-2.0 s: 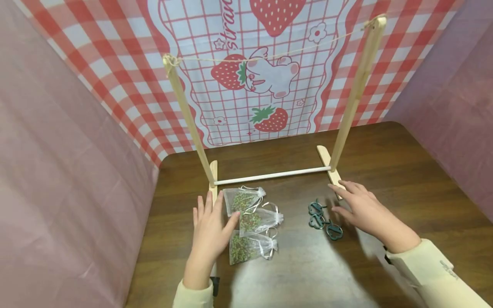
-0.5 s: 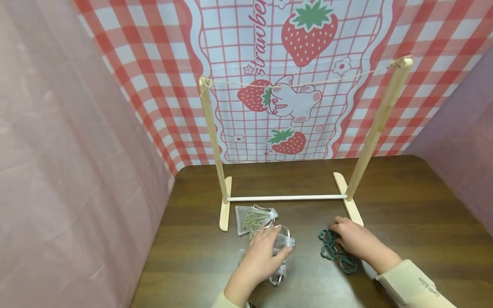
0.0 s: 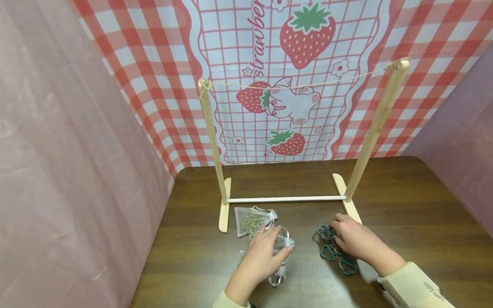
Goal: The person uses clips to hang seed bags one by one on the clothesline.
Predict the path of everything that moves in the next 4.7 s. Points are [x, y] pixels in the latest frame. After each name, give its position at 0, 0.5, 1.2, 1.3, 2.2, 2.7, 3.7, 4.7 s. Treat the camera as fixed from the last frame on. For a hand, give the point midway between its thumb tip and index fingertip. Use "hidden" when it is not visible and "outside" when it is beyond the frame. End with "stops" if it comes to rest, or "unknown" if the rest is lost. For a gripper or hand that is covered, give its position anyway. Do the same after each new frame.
sheer white seed bag: [253, 221] [253, 221] [253, 221] [253, 221] [253, 221] [253, 221] [264, 217] [266, 213]
dark green spring clip: [325, 233] [313, 230] [296, 239] [296, 239] [296, 239] [298, 240] [305, 236] [314, 221]
left hand: [290, 235] [291, 233] [300, 237] [300, 237] [301, 238] [295, 240] [269, 213] [270, 206]
right hand: [336, 231] [321, 230] [307, 238] [308, 238] [306, 238] [309, 239] [315, 235] [327, 220]

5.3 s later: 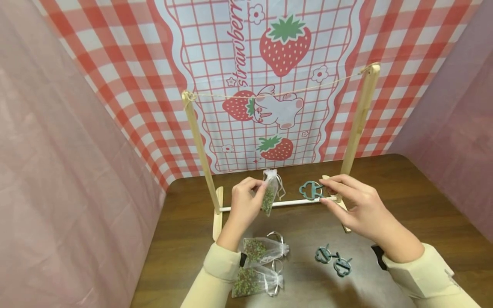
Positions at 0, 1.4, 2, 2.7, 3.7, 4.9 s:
sheer white seed bag: [270, 192] [297, 146] [302, 134] [306, 127] [313, 129] [317, 135]
dark green spring clip: [311, 191] [331, 102] [330, 79] [328, 84] [325, 96] [323, 99]
left hand: [271, 185] [296, 137] [302, 124] [306, 117] [316, 114] [318, 124]
right hand: [324, 191] [347, 102] [345, 75] [341, 75] [335, 86] [327, 97]

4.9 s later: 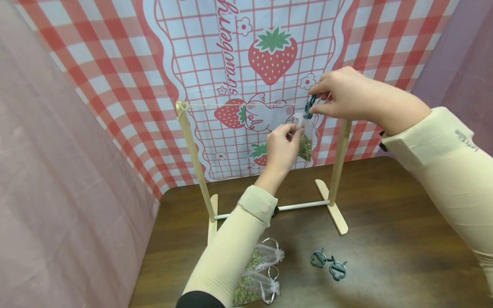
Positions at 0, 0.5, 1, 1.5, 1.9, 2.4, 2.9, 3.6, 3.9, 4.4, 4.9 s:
dark green spring clip: [319, 259] [319, 259] [319, 259] [319, 259] [319, 259] [319, 259] [319, 259] [318, 258] [314, 253] stops
left hand: [306, 129] [306, 135] [290, 145] [268, 164] [260, 179] [263, 203] [267, 221] [274, 231] [275, 231] [278, 234] [280, 236]
right hand: [313, 103] [315, 109] [330, 112] [336, 146] [337, 174] [332, 214] [329, 233] [322, 254] [320, 251] [324, 250] [324, 248]

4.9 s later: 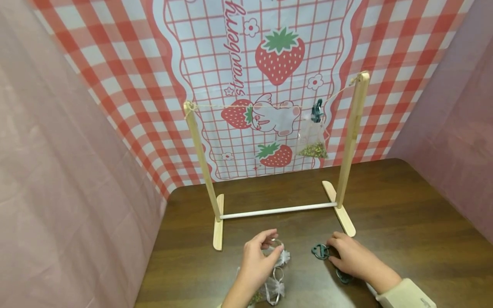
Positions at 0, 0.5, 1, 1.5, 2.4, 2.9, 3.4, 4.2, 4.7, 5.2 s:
dark green spring clip: [320, 252] [309, 244] [294, 245] [288, 245] [290, 244] [291, 245] [292, 247] [297, 246] stops
left hand: [285, 237] [287, 236] [297, 242] [295, 244] [292, 243] [290, 245] [292, 246] [282, 248] [282, 250] [278, 245]
right hand: [330, 251] [320, 244] [307, 245] [300, 243] [302, 244] [301, 245] [303, 246] [307, 244] stops

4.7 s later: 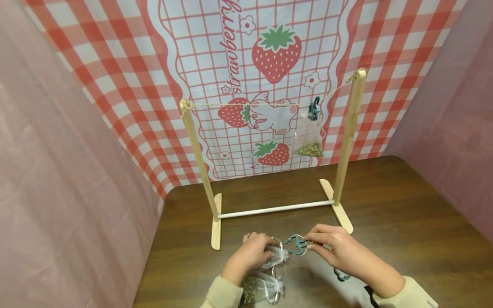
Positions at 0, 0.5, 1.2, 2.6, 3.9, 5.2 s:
sheer white seed bag: [273, 256] [269, 254] [271, 225] [272, 177] [269, 143] [275, 141]
dark green spring clip: [296, 245] [297, 241] [297, 211] [291, 148] [287, 102] [282, 113]
left hand: [280, 249] [277, 244] [271, 212] [270, 161] [267, 127] [276, 125]
right hand: [308, 244] [308, 240] [311, 212] [306, 149] [301, 97] [292, 113]

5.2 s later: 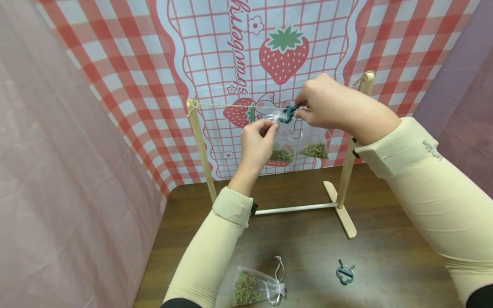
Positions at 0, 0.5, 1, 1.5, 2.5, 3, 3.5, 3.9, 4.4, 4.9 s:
dark green spring clip: [345, 274] [345, 274] [345, 274] [345, 274] [345, 274] [345, 274] [345, 274] [345, 270] [335, 265] [333, 264]
left hand: [282, 125] [282, 132] [282, 138] [277, 149] [272, 197] [273, 216] [276, 224] [277, 228] [280, 232] [281, 235]
right hand: [299, 115] [293, 115] [313, 110] [341, 131] [342, 194] [340, 232] [344, 263] [346, 272] [341, 269] [338, 269]

